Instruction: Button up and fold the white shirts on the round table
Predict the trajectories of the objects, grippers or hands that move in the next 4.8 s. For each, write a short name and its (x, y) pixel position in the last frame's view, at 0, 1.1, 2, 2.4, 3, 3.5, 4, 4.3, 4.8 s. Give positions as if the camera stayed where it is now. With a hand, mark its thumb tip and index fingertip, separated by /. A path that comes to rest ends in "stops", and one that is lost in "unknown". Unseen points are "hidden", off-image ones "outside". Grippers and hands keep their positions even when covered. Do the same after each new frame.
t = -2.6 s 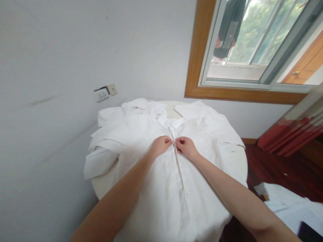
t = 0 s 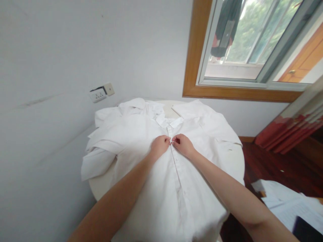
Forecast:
left hand: (169, 138)/(170, 143) (170, 142)/(170, 146) (169, 143)/(169, 143) (168, 143)/(169, 142) (169, 140)/(171, 139) (169, 140)/(170, 138) (169, 138)/(169, 139) (170, 138)/(169, 139) (171, 138)/(170, 134)

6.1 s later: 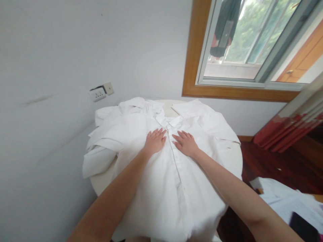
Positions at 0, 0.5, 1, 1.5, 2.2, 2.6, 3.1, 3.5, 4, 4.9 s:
left hand: (165, 137)/(166, 131) (165, 137)/(167, 130) (166, 136)/(168, 130) (169, 134)/(171, 129) (169, 136)/(169, 130) (169, 137)/(167, 129) (158, 141)/(158, 134) (168, 153)/(170, 152) (169, 157)/(172, 156) (176, 158)/(174, 158)
right hand: (174, 142)/(173, 136) (173, 143)/(173, 134) (169, 141)/(169, 133) (168, 142)/(169, 131) (184, 131)/(187, 126) (177, 151)/(176, 142) unknown

